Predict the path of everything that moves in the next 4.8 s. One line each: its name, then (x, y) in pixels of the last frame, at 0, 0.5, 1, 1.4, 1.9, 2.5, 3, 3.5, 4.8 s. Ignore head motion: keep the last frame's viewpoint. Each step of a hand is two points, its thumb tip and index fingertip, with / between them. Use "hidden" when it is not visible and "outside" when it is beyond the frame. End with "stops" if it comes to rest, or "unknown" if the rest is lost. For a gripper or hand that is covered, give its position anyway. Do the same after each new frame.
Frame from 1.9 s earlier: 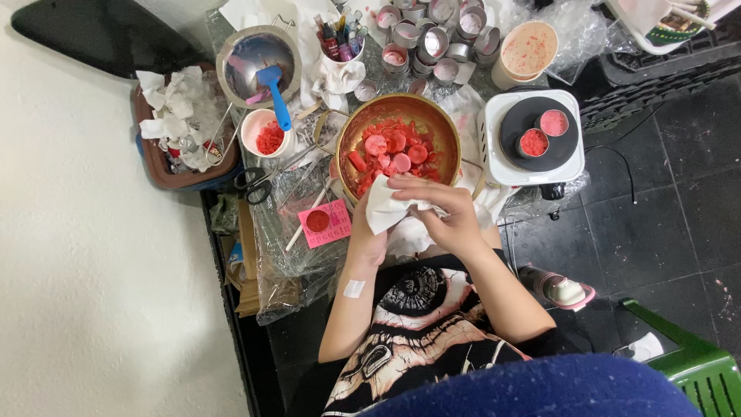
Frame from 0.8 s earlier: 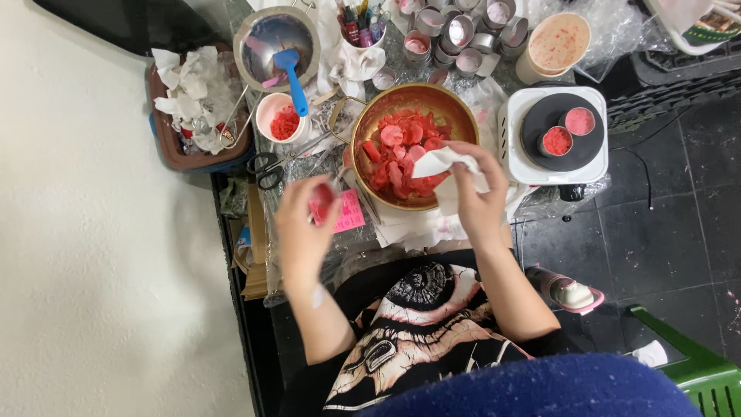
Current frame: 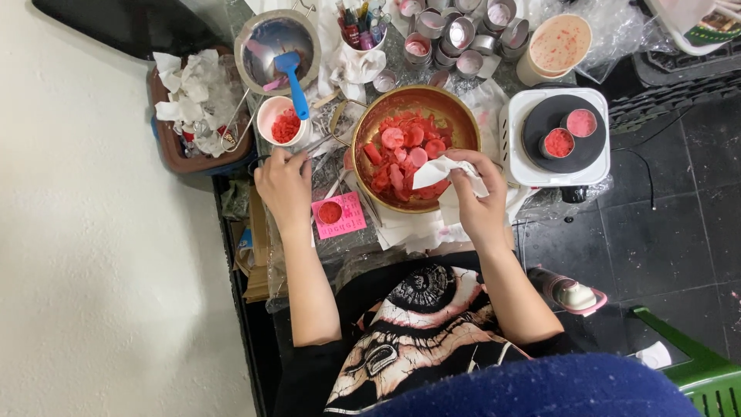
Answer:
right hand: (454, 170)/(451, 159) (451, 171)/(450, 159) (446, 174)/(444, 160) (446, 172)/(443, 161) (445, 173)/(440, 161) stops

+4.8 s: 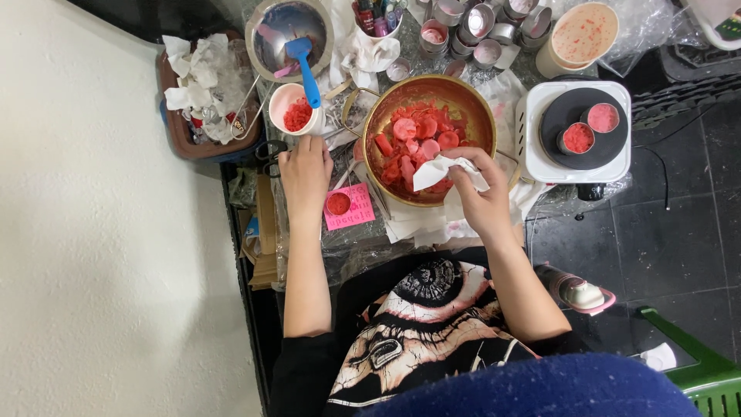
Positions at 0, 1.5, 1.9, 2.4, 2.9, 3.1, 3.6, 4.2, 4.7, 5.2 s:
left hand: (326, 153)/(322, 149) (323, 155)/(317, 152) (322, 153)/(317, 149) (325, 158)/(316, 152) (330, 156)/(326, 151) (365, 147)/(362, 146) (382, 172)/(383, 160) (301, 171)/(297, 160) (318, 168)/(315, 165) (333, 174)/(333, 172)

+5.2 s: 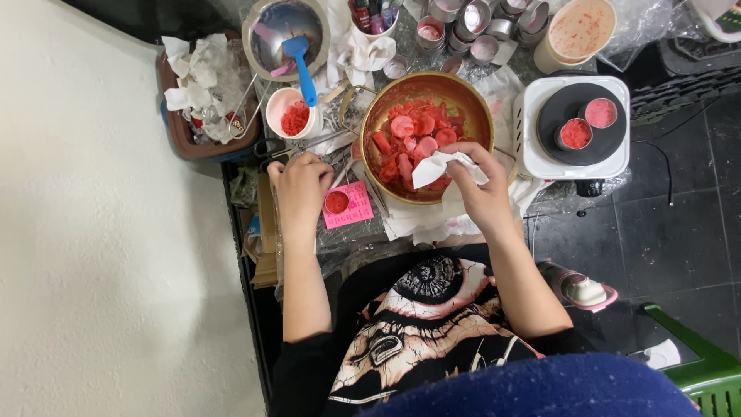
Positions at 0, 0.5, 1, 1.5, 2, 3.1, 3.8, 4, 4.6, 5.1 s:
white folded tissue: (446, 167) (446, 168) (447, 167) (440, 168) (441, 171) (477, 168) (428, 189) (433, 189) (357, 117) (378, 35)
crumpled stained paper towel: (369, 52) (369, 52) (369, 52) (369, 52) (369, 52) (369, 52) (369, 52) (369, 52) (369, 52) (396, 18)
left hand: (331, 175)/(330, 173) (327, 172)/(327, 178) (327, 172)/(324, 176) (335, 176)/(331, 181) (329, 173)/(323, 174) (410, 173)/(404, 155) (407, 195)/(405, 183) (411, 199)/(407, 186) (371, 141)/(365, 129) (361, 53)/(357, 33)
right hand: (450, 164)/(444, 154) (449, 165)/(444, 155) (451, 163)/(444, 155) (446, 164)/(439, 155) (444, 168)/(438, 157) (498, 157)/(499, 127) (426, 192)/(426, 165) (429, 186)/(428, 169) (388, 133)/(371, 124) (403, 43)/(400, 34)

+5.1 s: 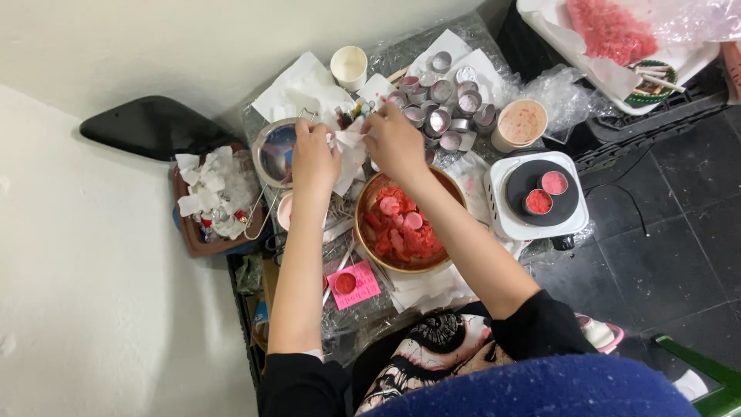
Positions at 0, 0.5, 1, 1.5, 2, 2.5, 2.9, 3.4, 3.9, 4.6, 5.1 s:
white folded tissue: (345, 148) (337, 151) (326, 155) stops
crumpled stained paper towel: (357, 139) (395, 136) (363, 162) (361, 190) (360, 181) (379, 171) (384, 178) (395, 113) (313, 63) (306, 119) (308, 120)
steel melting pot with wire handle: (282, 152) (282, 152) (282, 152) (282, 152) (282, 152) (282, 152) (282, 152) (282, 152) (295, 173) (237, 161) (239, 167)
blue silicone spatula: (295, 172) (295, 172) (295, 172) (295, 172) (295, 172) (295, 172) (295, 172) (295, 172) (295, 172) (252, 167) (253, 170)
left hand: (335, 147)/(330, 133) (354, 157)/(351, 148) (368, 181)/(362, 153) (362, 208)/(354, 180) (347, 189)/(341, 178) (345, 190)/(352, 197) (356, 198)/(361, 185) (288, 183)/(285, 178) (295, 205)/(292, 203) (231, 195)/(246, 209) (233, 200)/(248, 216)
right hand: (369, 138)/(365, 132) (409, 154)/(418, 142) (377, 187)/(383, 174) (375, 206)/(367, 175) (387, 179)/(380, 168) (412, 149)/(409, 153) (427, 143)/(426, 146) (425, 106)/(427, 77) (335, 52)/(337, 35) (322, 115)/(332, 106) (331, 123)/(336, 105)

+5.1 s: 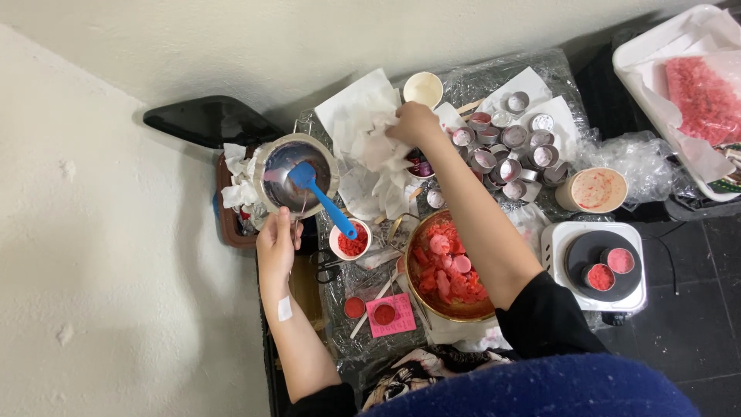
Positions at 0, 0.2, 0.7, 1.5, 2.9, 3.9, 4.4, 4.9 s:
crumpled stained paper towel: (373, 137) (375, 130) (367, 122) (372, 112) (397, 129) (356, 118) (364, 112) (384, 96)
steel melting pot with wire handle: (295, 176) (296, 175) (311, 166) (287, 159) (318, 151) (287, 147) (292, 144) (335, 141)
blue silicone spatula: (322, 197) (323, 197) (335, 187) (319, 175) (345, 164) (316, 159) (323, 157) (360, 163)
left hand: (283, 209)/(294, 227) (284, 207)/(295, 225) (303, 194)/(312, 210) (289, 191)/(296, 207) (327, 182)/(326, 186) (304, 184)/(302, 189) (308, 180)/(306, 184) (338, 178)/(335, 182)
right hand: (390, 139)/(398, 119) (387, 128)/(396, 110) (375, 116)/(378, 105) (377, 129)/(381, 114) (428, 108)/(423, 103) (374, 143)/(356, 93) (366, 163)/(356, 142) (388, 119)/(373, 102)

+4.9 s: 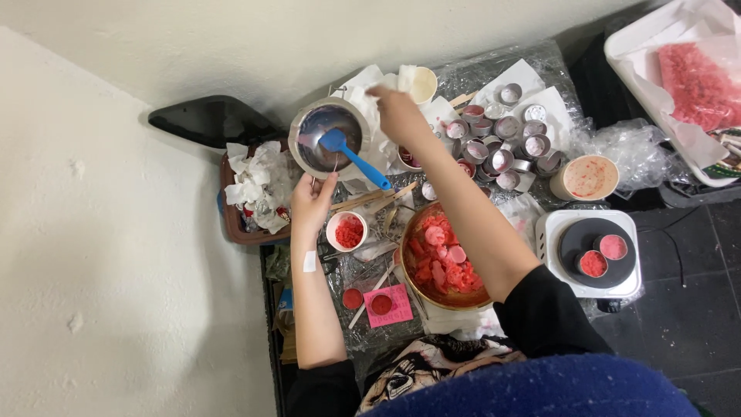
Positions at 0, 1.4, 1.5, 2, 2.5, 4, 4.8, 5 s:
small tin of red wax: (381, 305) (381, 305) (381, 305) (381, 305) (381, 305) (381, 305) (376, 294) (370, 286)
steel melting pot with wire handle: (329, 137) (361, 133) stops
blue silicone spatula: (353, 158) (376, 150) stops
thin metal needle tool with pink end: hidden hidden hidden hidden hidden hidden (432, 267) (437, 238)
left hand: (334, 174)/(331, 178) (374, 278)/(368, 269) (374, 275)/(367, 266) (382, 274)/(377, 265) (435, 286)/(429, 284) (384, 268)/(384, 263) (398, 287)/(384, 272) (382, 296)/(368, 274)
right hand: (382, 115)/(367, 99) (472, 260)/(460, 236) (468, 259)/(464, 236) (458, 262)/(453, 249) (449, 275)/(446, 264) (451, 271)/(451, 263) (452, 275)/(450, 267) (469, 253)/(464, 245)

